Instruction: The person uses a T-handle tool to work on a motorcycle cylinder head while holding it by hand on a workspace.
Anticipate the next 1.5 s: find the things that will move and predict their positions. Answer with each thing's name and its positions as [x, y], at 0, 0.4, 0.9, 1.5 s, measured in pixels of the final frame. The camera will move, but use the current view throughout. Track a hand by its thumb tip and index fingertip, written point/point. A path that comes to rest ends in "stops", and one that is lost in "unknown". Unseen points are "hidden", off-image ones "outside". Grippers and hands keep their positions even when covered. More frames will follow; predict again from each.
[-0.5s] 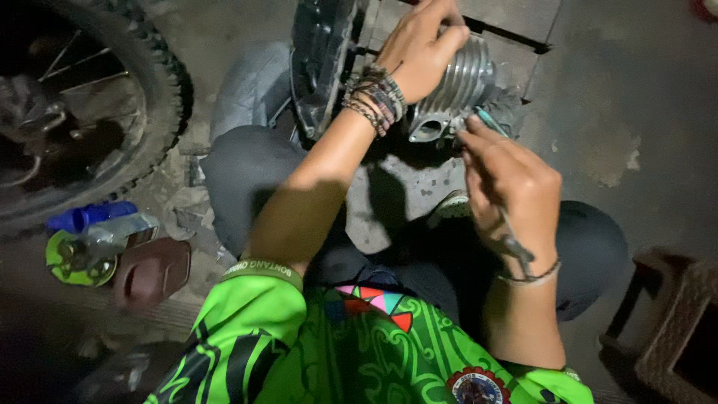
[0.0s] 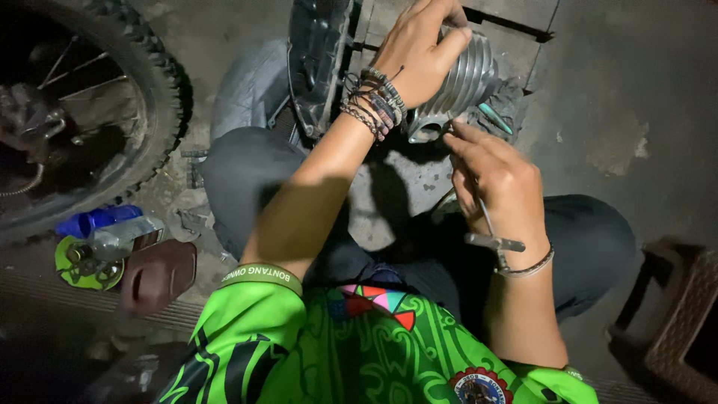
metal T-handle wrench: [485, 209] [485, 207] [506, 205] [510, 198]
left hand: [462, 33]/[459, 29] [475, 42]/[467, 34] [464, 32]/[463, 32] [470, 37]/[464, 29]
right hand: [461, 160]/[446, 139] [465, 169]/[444, 156] [477, 157]/[461, 142] [473, 145]/[458, 139]

